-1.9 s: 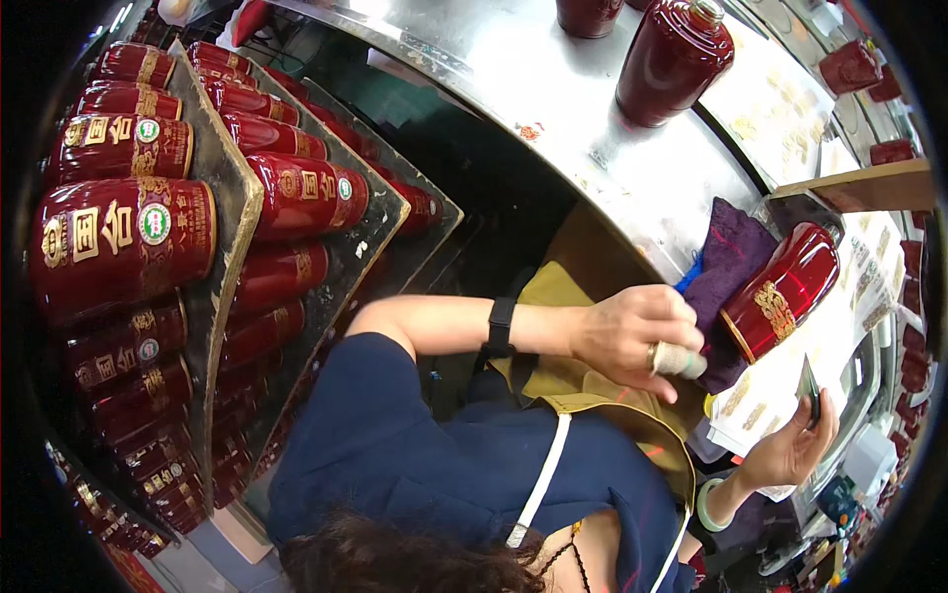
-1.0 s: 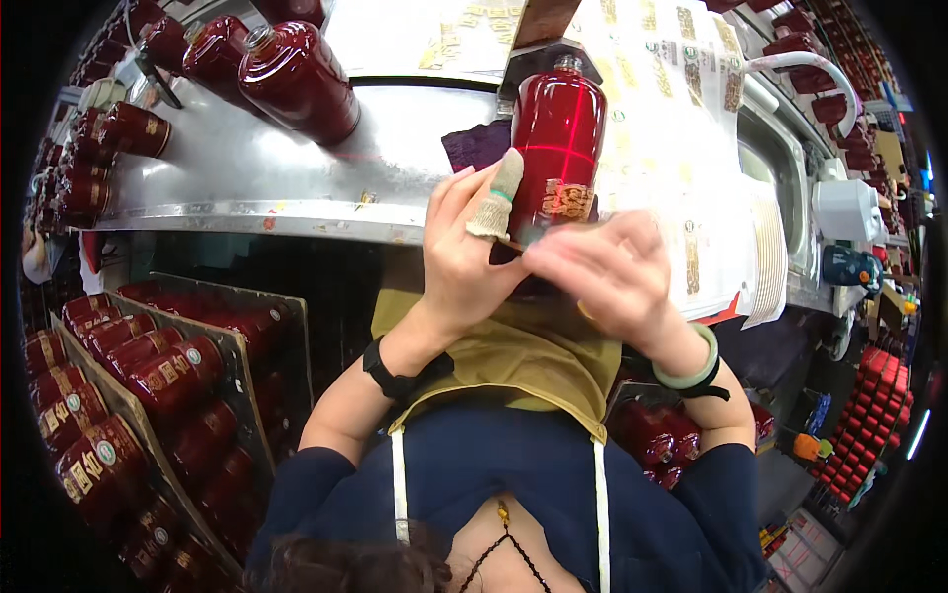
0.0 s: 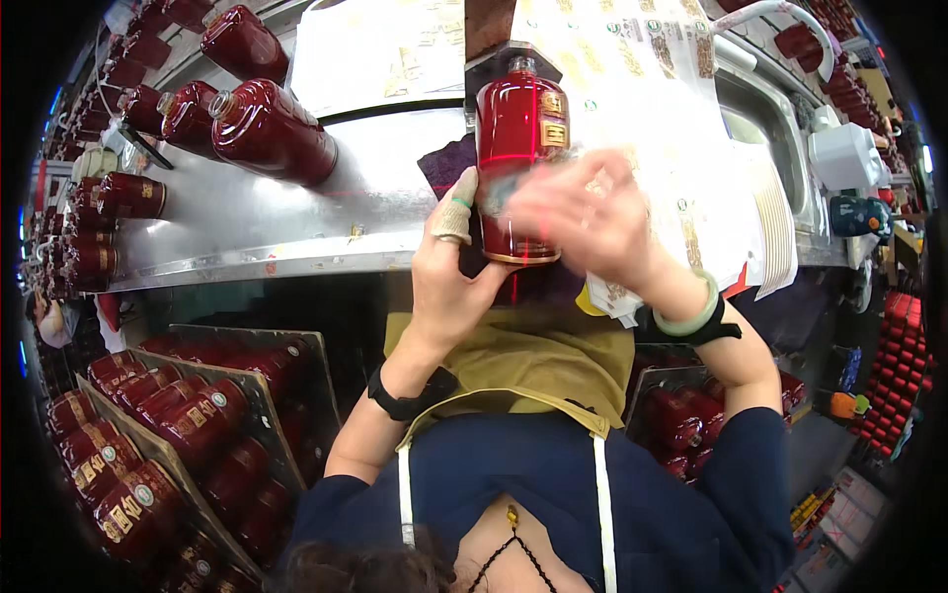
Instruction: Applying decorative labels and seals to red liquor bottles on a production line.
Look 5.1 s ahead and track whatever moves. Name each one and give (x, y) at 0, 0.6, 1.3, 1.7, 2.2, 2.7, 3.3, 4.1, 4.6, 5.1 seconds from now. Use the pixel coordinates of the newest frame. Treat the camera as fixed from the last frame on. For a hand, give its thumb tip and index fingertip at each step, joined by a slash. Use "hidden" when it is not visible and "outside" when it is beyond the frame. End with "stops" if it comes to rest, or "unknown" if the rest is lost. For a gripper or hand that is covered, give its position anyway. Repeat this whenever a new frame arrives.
dark green scraper card: (501, 196) (550, 75) (581, 194) (635, 183) (587, 179) (541, 262) (507, 297) (542, 223) (569, 195) (533, 176)
left hand: (511, 254)/(471, 174) (506, 251)/(475, 167) (511, 256)/(484, 202) (528, 252)/(533, 228) (526, 253)/(510, 222) (533, 245)/(487, 177) (512, 244)/(478, 166) (505, 240)/(467, 162) (511, 251)/(485, 177) (525, 256)/(487, 183)
right hand: (534, 217)/(518, 214) (563, 102)/(552, 86) (592, 208)/(595, 187) (647, 174)/(658, 143) (614, 194)/(600, 188) (564, 244)/(546, 239) (545, 294)/(528, 291) (573, 236)/(562, 232) (602, 214)/(585, 198) (561, 181)/(556, 158)

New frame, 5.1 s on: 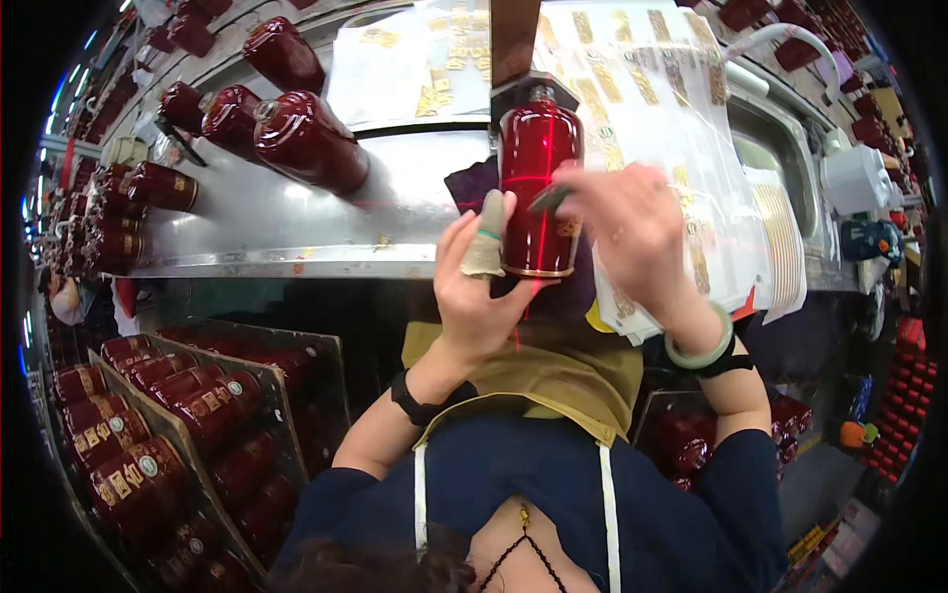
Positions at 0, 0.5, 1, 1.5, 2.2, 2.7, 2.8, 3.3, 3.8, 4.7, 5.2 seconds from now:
dark green scraper card: (550, 197) (663, 183) (620, 272) (615, 281) (575, 297) (597, 287) (633, 255) (609, 177) stops
square gold seal decal: hidden hidden hidden hidden (524, 151) (572, 174) (556, 172) stops
left hand: (540, 272)/(508, 202) (464, 147)/(439, 96) (471, 140)/(427, 84) (408, 123)/(399, 122) (500, 144)/(491, 93) (559, 168)/(545, 107) (550, 170)/(537, 113) (536, 162)/(507, 123) (532, 156)/(519, 129) (532, 154)/(521, 126) (537, 161)/(519, 127)
right hand: (575, 202)/(570, 181) (681, 176)/(670, 151) (553, 282)/(584, 227) (558, 283)/(579, 235) (535, 302)/(536, 250) (546, 282)/(558, 238) (577, 238)/(595, 213) (561, 163)/(584, 130) stops

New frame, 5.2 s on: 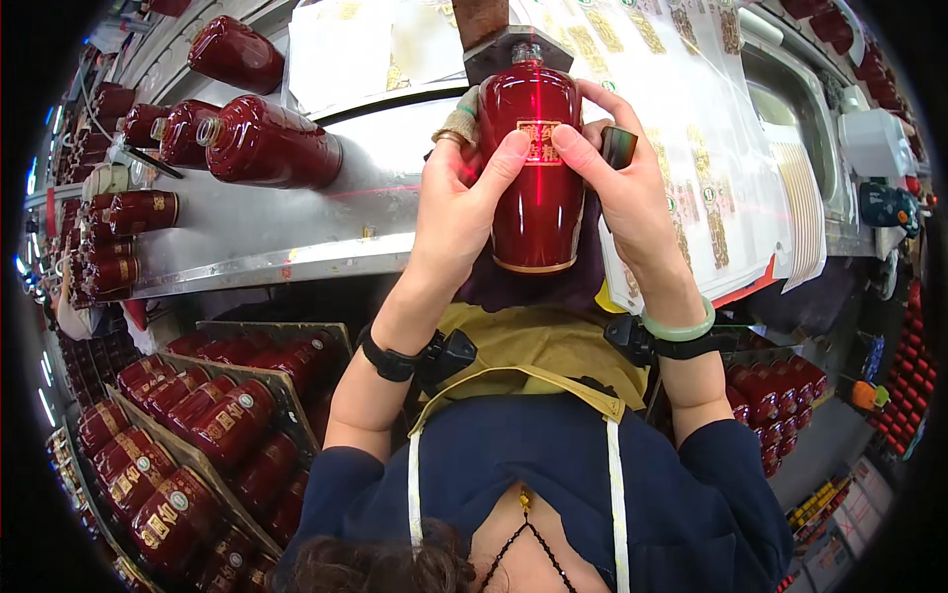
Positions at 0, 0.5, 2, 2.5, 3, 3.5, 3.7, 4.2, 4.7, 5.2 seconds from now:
dark green scraper card: (618, 147) (598, 207) (615, 142) (610, 139) (610, 139) (611, 138) (611, 138) (607, 132) (580, 153) (570, 159)
left hand: (523, 134)/(501, 91) (523, 140)/(496, 91) (513, 124)/(500, 84) (519, 127)/(495, 89) (517, 134)/(496, 90) (519, 136)/(492, 91) (517, 136)/(491, 91) (531, 144)/(499, 92) (521, 120)/(483, 71) (531, 132)/(483, 77)
right hand: (550, 133)/(570, 90) (599, 189)/(598, 147) (572, 126)/(571, 125) (555, 129)/(570, 134) (552, 132)/(569, 136) (550, 132)/(570, 136) (552, 134)/(570, 136) (593, 112)/(586, 86) (605, 191)/(582, 178) (614, 173)/(598, 161)

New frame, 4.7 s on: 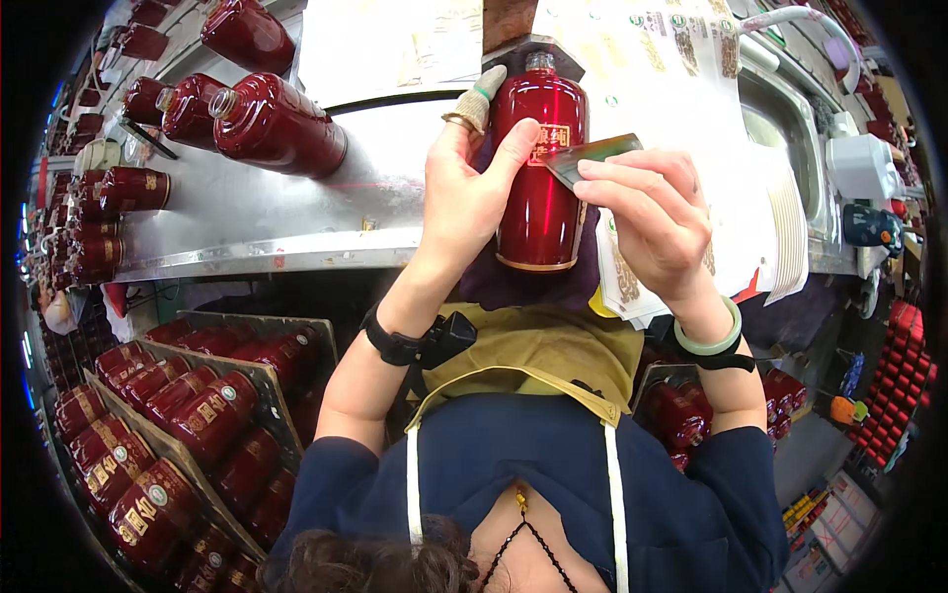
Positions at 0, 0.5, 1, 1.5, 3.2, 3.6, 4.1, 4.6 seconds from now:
red liquor bottle: (541, 168) (539, 168) (543, 168) (541, 168) (537, 199) (540, 167) (540, 155) (535, 167)
dark green scraper card: (590, 159) (579, 164) (613, 158) (612, 158) (500, 137) (578, 174) (574, 146) (568, 116)
left hand: (536, 124)/(499, 74) (544, 136)/(498, 80) (545, 144)/(501, 81) (539, 136)/(498, 81) (420, 98)/(488, 81) (489, 105)/(499, 75) (520, 101)/(513, 79) (436, 104)/(481, 103)
right hand: (609, 197)/(591, 183) (618, 180)/(606, 168) (558, 153)/(584, 143) (562, 152)/(583, 140) (528, 133)/(519, 126) (591, 197)/(576, 195) (549, 217)/(530, 199) (587, 140)/(584, 130)

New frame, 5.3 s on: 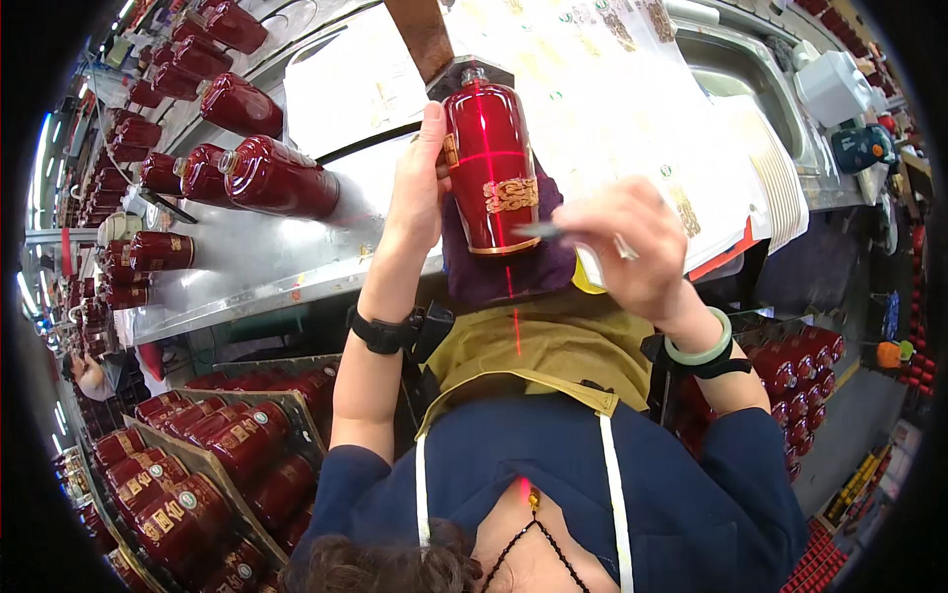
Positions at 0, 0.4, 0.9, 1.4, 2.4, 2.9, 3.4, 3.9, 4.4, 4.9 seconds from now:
red liquor bottle: (490, 166) (498, 215) (664, 371) (668, 511) hidden hidden hidden hidden hidden hidden
red liquor bottle: (280, 178) (280, 178) (280, 178) (280, 178) (280, 178) (276, 170) (494, 203) (492, 168) stops
dark green scraper card: (541, 230) (661, 149) (709, 396) (690, 376) (649, 337) (576, 206) (558, 178) (548, 163) (549, 166) (545, 230)
left hand: (425, 105)/(476, 123) (489, 186)/(499, 157) (609, 390)/(675, 276) (671, 326)/(714, 290) (556, 255)/(564, 193) (318, 156)/(241, 174) (477, 172)/(466, 141) (441, 126)/(437, 108) (399, 75)/(403, 66) (386, 80)/(375, 53)
right hand: (580, 223)/(566, 219) (596, 134)/(610, 121) (705, 391)/(711, 373) (689, 527)/(679, 532) (626, 319)/(617, 304) (512, 205)/(504, 189) (510, 187)/(530, 132) (504, 153)/(527, 104) (502, 159)/(527, 110) (516, 255)/(529, 138)

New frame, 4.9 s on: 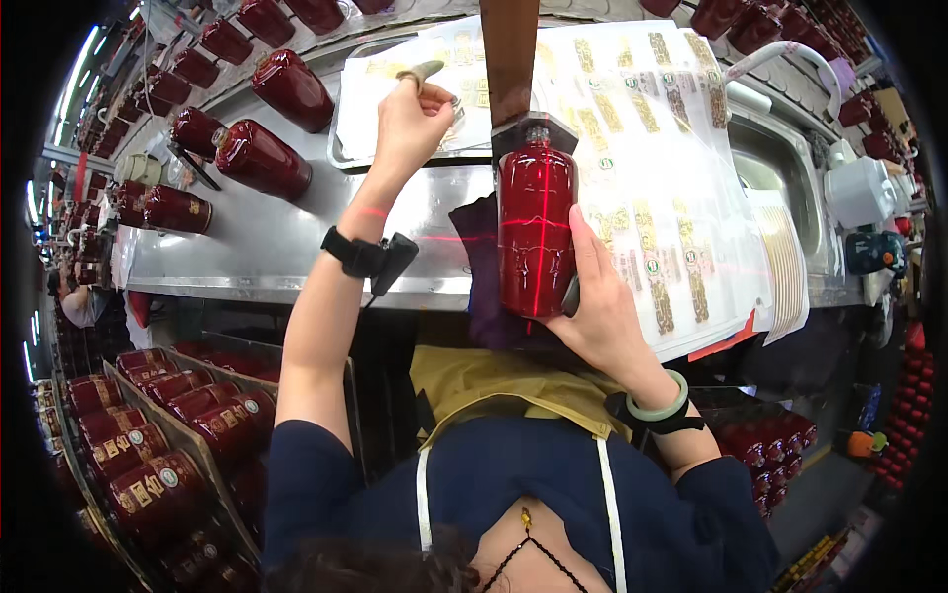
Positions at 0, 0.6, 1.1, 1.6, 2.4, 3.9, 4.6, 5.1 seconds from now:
dark green scraper card: (572, 295) (636, 250) (596, 173) (599, 174) (605, 218) (596, 145) (602, 183) (606, 234)
gold brand lettering decal: (452, 116) (535, 170) (545, 209) stops
left hand: (447, 105)/(441, 73) (521, 213)/(543, 181) (544, 231)/(504, 182) (552, 229)/(512, 175) (530, 203)/(507, 165) (550, 220)/(504, 167) (509, 201)/(506, 173) (528, 221)/(500, 173)
right hand: (538, 310)/(579, 207) (584, 262)/(603, 187) (539, 166)/(551, 152) (541, 166)/(555, 156) (555, 205)/(573, 166) (601, 157)/(591, 116) (593, 169)/(589, 135) (548, 240)/(583, 171)

